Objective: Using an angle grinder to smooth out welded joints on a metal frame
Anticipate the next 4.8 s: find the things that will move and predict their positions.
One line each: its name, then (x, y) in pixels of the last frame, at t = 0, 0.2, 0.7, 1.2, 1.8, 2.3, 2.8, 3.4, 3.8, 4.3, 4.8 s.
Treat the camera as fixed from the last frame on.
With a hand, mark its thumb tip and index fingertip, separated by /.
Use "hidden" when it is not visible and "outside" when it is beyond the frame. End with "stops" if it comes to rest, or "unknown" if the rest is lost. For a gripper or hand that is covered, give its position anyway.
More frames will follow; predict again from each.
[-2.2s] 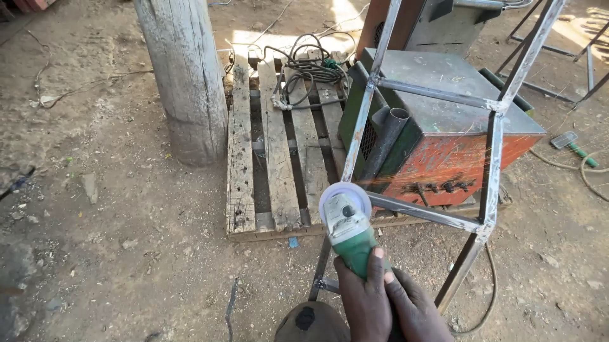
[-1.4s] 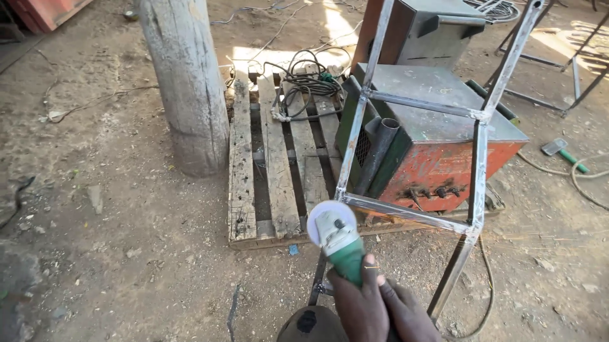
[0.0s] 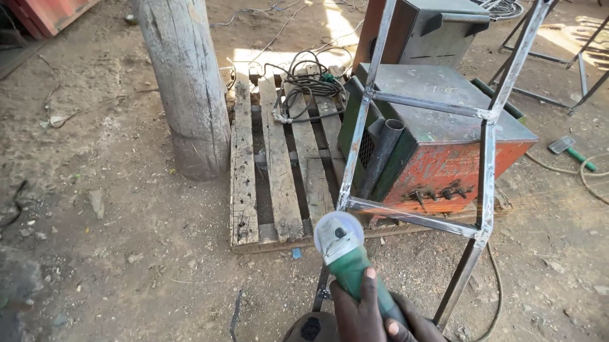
green angle grinder: (349, 265) (364, 250) (368, 247) (355, 253) (356, 247) (354, 254) (365, 249) (352, 250) (357, 249) (355, 246) (358, 233)
left hand: (369, 271)/(355, 281) (384, 258)/(369, 264) (390, 259)/(374, 261) (377, 262)/(359, 271) (377, 253)/(361, 257) (376, 263)/(361, 269) (386, 259)/(370, 265) (375, 258)/(355, 261) (379, 262)/(362, 267) (380, 258)/(356, 258) (384, 240)/(361, 249)
right hand: (388, 320)/(386, 290) (401, 303)/(405, 279) (402, 295)/(396, 277) (391, 300)/(384, 286) (389, 296)/(381, 280) (388, 305)/(381, 287) (396, 301)/(392, 281) (386, 296)/(390, 280) (390, 301)/(393, 282) (381, 286)/(381, 271) (387, 285)/(386, 268)

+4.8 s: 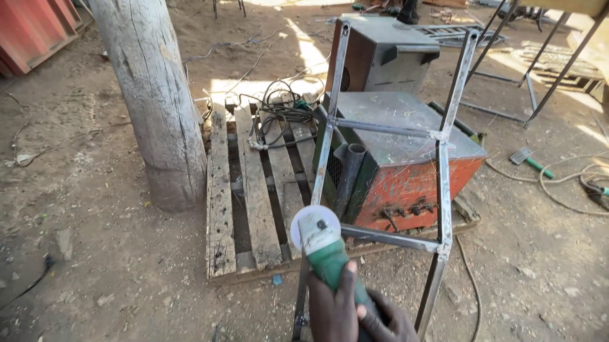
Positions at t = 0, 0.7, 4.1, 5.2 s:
green angle grinder: (327, 257) (329, 306) (316, 126) (317, 166)
left hand: (350, 263)/(331, 273) (354, 310)/(329, 305) (326, 134)/(304, 141) (330, 177)/(303, 180)
right hand: (358, 308)/(359, 290) outside/(373, 321) unknown

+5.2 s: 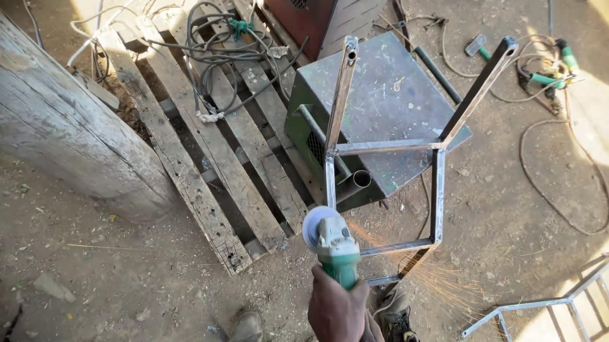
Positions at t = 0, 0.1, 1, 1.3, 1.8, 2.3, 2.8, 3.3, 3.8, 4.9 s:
green angle grinder: (337, 254) (336, 268) (337, 252) (341, 281) (348, 197) (341, 198) (345, 201) (345, 198) stops
left hand: (359, 280)/(329, 272) (360, 298)/(328, 287) (362, 280)/(332, 270) (364, 296)/(332, 287) (368, 221)/(340, 218) (364, 221)/(337, 219) (373, 221)/(346, 212) (370, 215)/(341, 201) (368, 213)/(342, 205) (370, 214)/(344, 206)

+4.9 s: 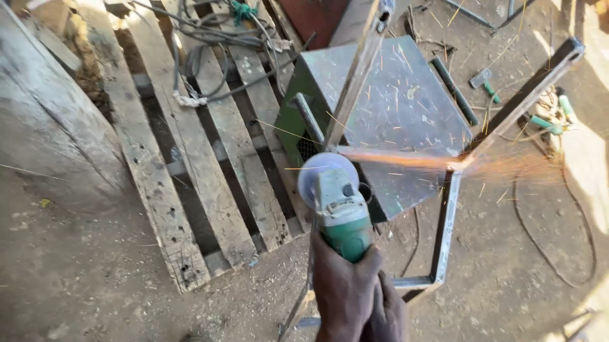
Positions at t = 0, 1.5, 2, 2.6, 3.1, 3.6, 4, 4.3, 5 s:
green angle grinder: (343, 218) (345, 223) (342, 224) (360, 216) (356, 220) (336, 223) (341, 221) (351, 222) (339, 226)
left hand: (377, 248)/(343, 233) (381, 250)/(334, 214) (374, 255)/(337, 230) (394, 246)/(360, 232) (394, 244)/(360, 231) (371, 251)/(337, 234) (370, 255)/(332, 232) (377, 255)/(339, 236) (370, 253)/(336, 247)
right hand: (377, 276)/(368, 270) (377, 281)/(366, 274) (369, 300)/(374, 275) (385, 274)/(380, 263) (387, 274)/(380, 262) (370, 280)/(362, 269) (370, 277)/(357, 269) (378, 282)/(363, 275) (369, 283)/(357, 277)

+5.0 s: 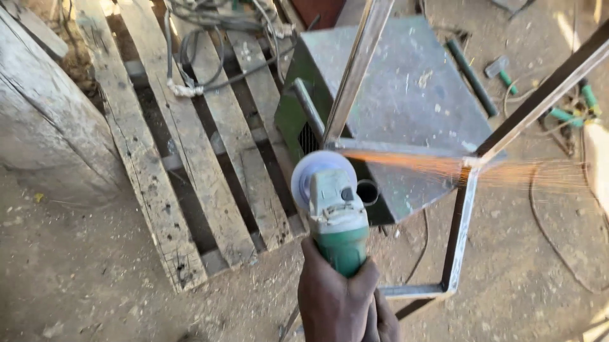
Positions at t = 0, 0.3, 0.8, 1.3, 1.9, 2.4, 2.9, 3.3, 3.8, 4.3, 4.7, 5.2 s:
green angle grinder: (338, 222) (341, 217) (345, 209) (337, 239) (333, 232) (341, 201) (344, 221) (352, 221) (339, 224) (340, 226) (335, 223) (339, 230)
left hand: (371, 254)/(333, 246) (372, 256)/(334, 243) (374, 253)/(334, 236) (369, 259)/(329, 247) (381, 265)/(344, 258) (411, 233)/(367, 237) (391, 240)/(349, 239) (397, 247)/(347, 245) (383, 248)/(335, 247) stops
right hand: (370, 284)/(358, 277) (375, 288)/(360, 285) (375, 282)/(365, 270) (370, 285)/(355, 288) (368, 293)/(358, 296) (363, 292)/(366, 257) (387, 286)/(383, 281) (397, 296)/(381, 325) (379, 299)/(366, 332) (381, 295)/(369, 331) (377, 298)/(354, 318) (379, 307)/(363, 327)

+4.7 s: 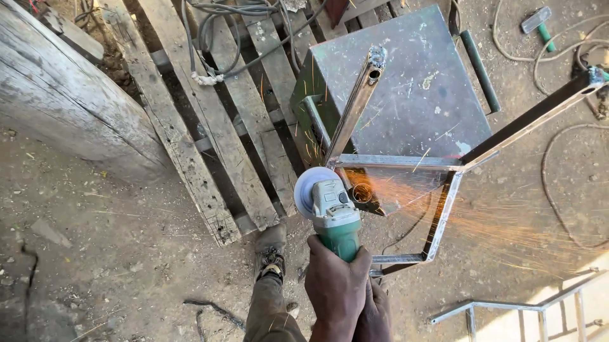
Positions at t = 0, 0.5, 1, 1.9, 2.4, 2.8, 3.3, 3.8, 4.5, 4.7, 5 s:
left hand: (364, 249)/(329, 245) (365, 250)/(331, 245) (370, 249)/(335, 241) (376, 254)/(344, 250) (371, 252)/(339, 245) (365, 252)/(334, 247) (362, 253)/(332, 248) (359, 260)/(332, 252) (359, 254)/(333, 243) (360, 259)/(335, 247) (365, 248)/(337, 238)
right hand: (365, 275)/(348, 286) (368, 278)/(355, 290) (370, 270)/(351, 273) (376, 265)/(359, 282) (372, 274)/(358, 287) (367, 275)/(353, 288) (364, 273)/(346, 290) (364, 283)/(358, 282) (358, 279)/(356, 268) (349, 293)/(355, 275) (365, 273)/(361, 260)

